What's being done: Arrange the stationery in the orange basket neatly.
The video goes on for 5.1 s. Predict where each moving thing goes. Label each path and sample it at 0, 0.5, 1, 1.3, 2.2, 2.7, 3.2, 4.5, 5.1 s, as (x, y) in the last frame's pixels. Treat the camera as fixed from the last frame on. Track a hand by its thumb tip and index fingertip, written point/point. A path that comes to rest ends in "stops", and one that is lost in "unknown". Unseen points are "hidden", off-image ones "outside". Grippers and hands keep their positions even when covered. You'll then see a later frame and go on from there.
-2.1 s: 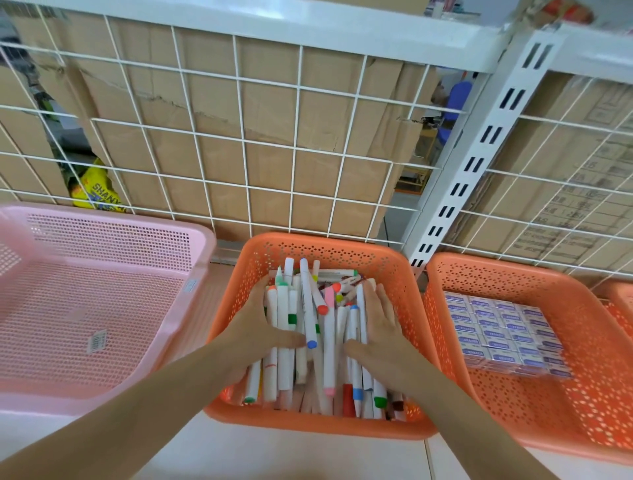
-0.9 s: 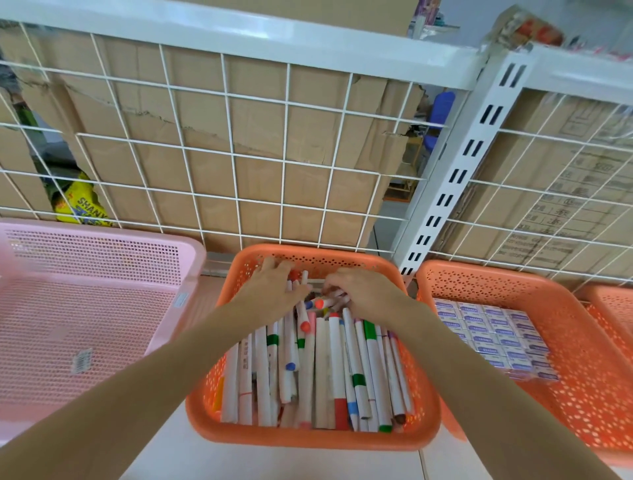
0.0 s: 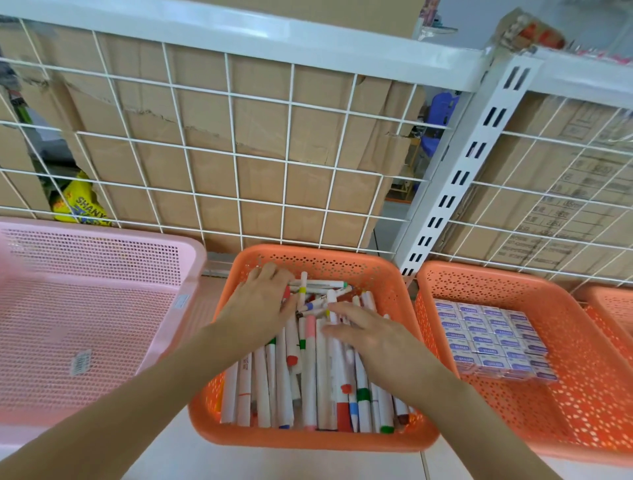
white marker with purple band: hidden hidden (323, 304) (322, 303) (324, 295) (332, 268) (334, 277) (337, 375) (337, 375)
left hand: (297, 286)/(293, 279) (298, 298)/(297, 300) (312, 291)/(293, 298) (302, 298)/(290, 303) (301, 284)/(298, 315) (286, 282)/(290, 275) (290, 287)/(286, 293) (286, 313)/(277, 298) (305, 285)/(313, 284)
right hand: (375, 351)/(323, 325) (318, 325)/(321, 291) (357, 283)/(343, 267) (339, 296)/(327, 281) (344, 304)/(328, 292) (353, 279)/(333, 268) (357, 272)/(341, 270) (287, 314)/(286, 297) (357, 291)/(358, 303)

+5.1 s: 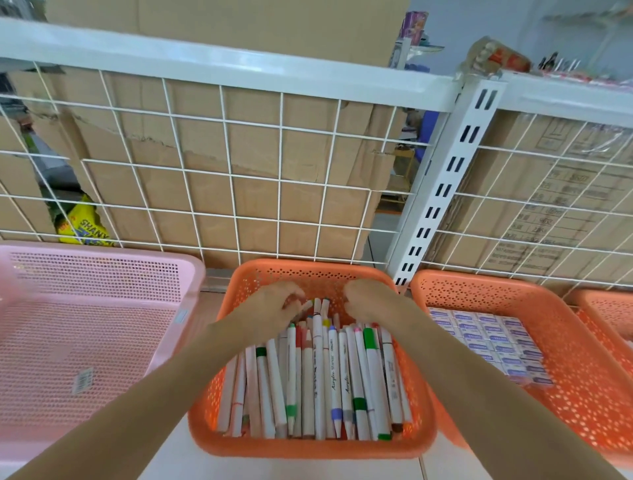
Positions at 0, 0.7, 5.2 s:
left hand: (301, 296)/(309, 295) (309, 295)/(301, 290) (314, 362)/(329, 349)
right hand: (353, 301)/(354, 313) (333, 294)/(323, 290) (336, 359)/(344, 346)

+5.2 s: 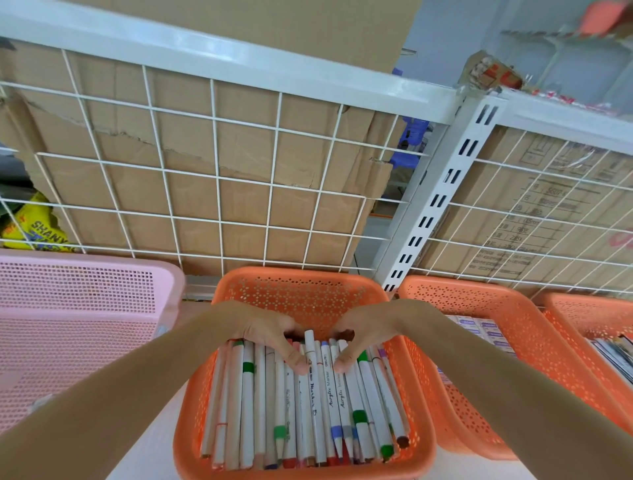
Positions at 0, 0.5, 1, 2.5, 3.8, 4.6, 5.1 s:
left hand: (307, 376)/(319, 360) (290, 380)/(288, 348) (296, 374)/(290, 338) (320, 358)/(311, 326) (301, 310)/(291, 333) (303, 331)/(298, 334) (299, 337)/(284, 332)

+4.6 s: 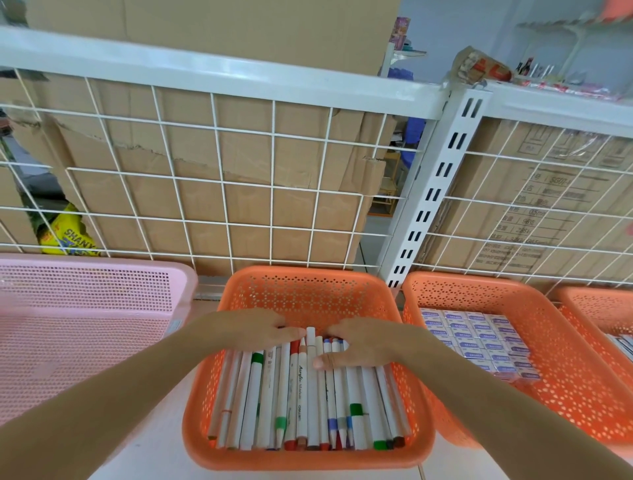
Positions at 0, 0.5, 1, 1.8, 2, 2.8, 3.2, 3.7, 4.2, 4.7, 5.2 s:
left hand: (307, 326)/(303, 330) (303, 331)/(290, 327) (306, 332)/(302, 339) (311, 334)/(309, 339) (314, 354)/(299, 344) (304, 383)/(293, 358) (301, 395)/(293, 344) (322, 406)/(329, 337) (309, 392)/(307, 320) (318, 392)/(318, 319) (322, 409)/(315, 329)
right hand: (309, 361)/(308, 334) (311, 363)/(316, 342) (310, 359)/(314, 336) (307, 361)/(301, 332) (315, 374)/(315, 334) (309, 408)/(319, 325) (310, 404)/(327, 322) (322, 400)/(342, 319) (299, 369)/(322, 355) (320, 393)/(314, 318) (304, 383)/(318, 316)

